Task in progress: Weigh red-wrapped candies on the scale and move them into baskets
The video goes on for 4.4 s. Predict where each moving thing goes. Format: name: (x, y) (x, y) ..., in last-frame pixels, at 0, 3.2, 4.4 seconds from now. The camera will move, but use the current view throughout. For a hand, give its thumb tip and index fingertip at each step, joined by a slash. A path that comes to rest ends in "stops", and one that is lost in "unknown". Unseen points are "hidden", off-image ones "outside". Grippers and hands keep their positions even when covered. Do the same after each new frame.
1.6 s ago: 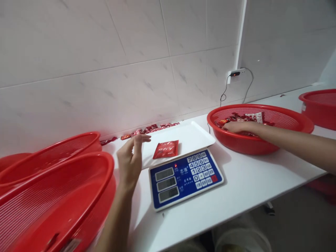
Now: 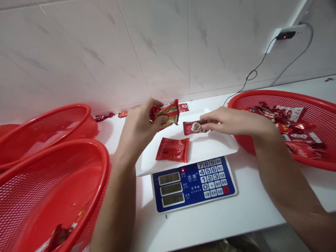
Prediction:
left hand: (160, 116)/(161, 106) (155, 129)/(152, 119) (192, 126)/(192, 113)
right hand: (202, 126)/(204, 132) (246, 116)/(245, 118) (182, 93)/(161, 110)

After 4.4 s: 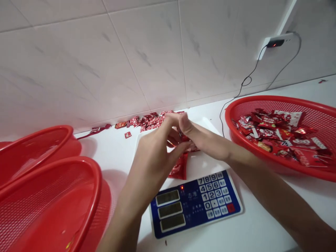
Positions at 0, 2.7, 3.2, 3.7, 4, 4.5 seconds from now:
red and black candy: hidden hidden (257, 88) (188, 130) (187, 146) (187, 146)
right hand: (176, 114)/(156, 128) (249, 122)/(240, 117) (250, 96)/(249, 89) (187, 133)/(185, 126) (204, 119)/(199, 112) (205, 121)/(199, 114)

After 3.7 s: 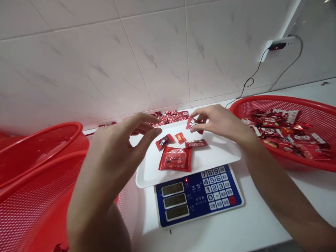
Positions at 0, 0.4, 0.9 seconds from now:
red and black candy: (193, 123) (192, 137) (192, 137)
right hand: (191, 128)/(189, 123) (207, 115)/(202, 109) (208, 116)/(202, 111)

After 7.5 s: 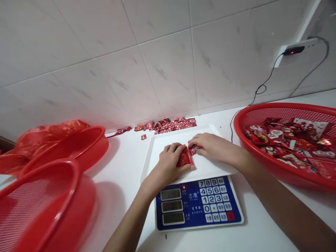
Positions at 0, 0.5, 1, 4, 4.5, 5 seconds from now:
large red packet: (184, 158) (173, 152) (177, 152) hidden hidden hidden
red packet with white label: hidden hidden hidden (227, 127) (188, 153) (188, 153)
bunch of dark red candy packets: hidden hidden hidden (241, 112) (195, 125) (191, 120)
left hand: (192, 165)/(188, 150) (182, 156)/(178, 147) (185, 155)/(178, 150) (177, 157)/(177, 150) (167, 127)/(169, 127) (181, 135)/(182, 124)
right hand: (196, 150)/(187, 150) (198, 147)/(192, 144) (199, 148)/(195, 145) (225, 123)/(230, 115) (190, 133)/(186, 127) (178, 126)/(178, 123)

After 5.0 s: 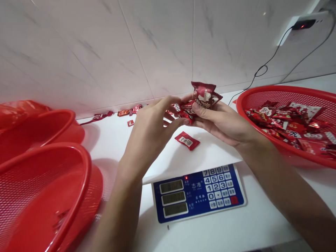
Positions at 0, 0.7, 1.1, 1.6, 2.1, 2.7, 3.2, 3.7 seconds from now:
red candy with white lettering: hidden (190, 116) (174, 134) stops
dark red packet with cream emblem: hidden hidden hidden (181, 119) (177, 147) stops
bunch of dark red candy packets: (204, 97) (202, 98) (201, 110) (203, 114) (201, 112) (198, 124) (275, 116) hidden
left hand: (185, 119)/(186, 105) (178, 113)/(172, 119) (164, 123)/(165, 128) (178, 123)/(174, 124) (154, 141)/(157, 131) (186, 128)/(189, 129) unknown
right hand: (187, 105)/(184, 102) (188, 109)/(183, 108) (192, 119)/(182, 108) (193, 122)/(180, 113) (200, 119)/(186, 109) (201, 129)/(177, 125) (276, 124)/(255, 109) (267, 109)/(255, 112)

